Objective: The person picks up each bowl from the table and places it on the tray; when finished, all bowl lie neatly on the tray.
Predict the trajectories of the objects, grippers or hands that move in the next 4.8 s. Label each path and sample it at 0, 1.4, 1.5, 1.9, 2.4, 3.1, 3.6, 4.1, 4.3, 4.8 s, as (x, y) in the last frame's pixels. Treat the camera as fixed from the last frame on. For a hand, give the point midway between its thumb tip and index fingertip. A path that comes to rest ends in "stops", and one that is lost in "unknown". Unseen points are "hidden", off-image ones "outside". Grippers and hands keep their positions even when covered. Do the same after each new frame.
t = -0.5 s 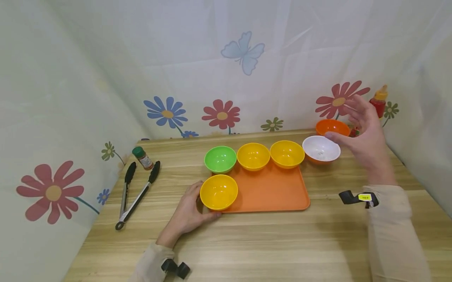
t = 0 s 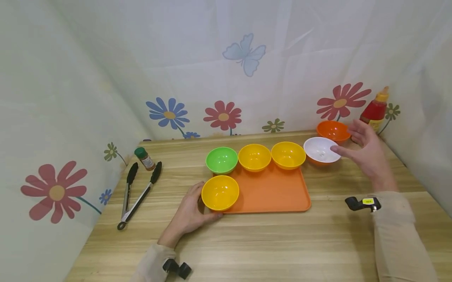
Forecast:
white bowl with orange outside: (322, 151) (322, 151) (323, 151) (329, 146) (325, 135) (298, 140) (275, 164) (264, 186) (262, 189) (261, 191)
right hand: (335, 131) (319, 150) (320, 150) (326, 146) (323, 135) (297, 141) (275, 166) (264, 185) (262, 188) (262, 189)

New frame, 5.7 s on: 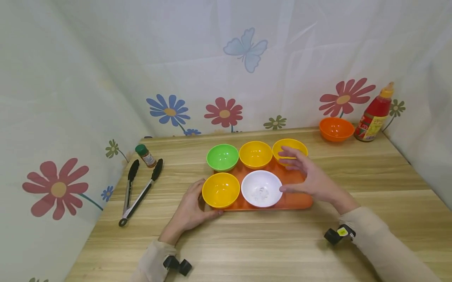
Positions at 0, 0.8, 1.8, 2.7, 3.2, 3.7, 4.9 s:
orange bowl: (336, 129) (336, 129) (336, 129) (336, 130) (336, 129) (330, 123) (308, 172)
right hand: (275, 167) (334, 118) (339, 120) (332, 128) (332, 127) (326, 122) (304, 169)

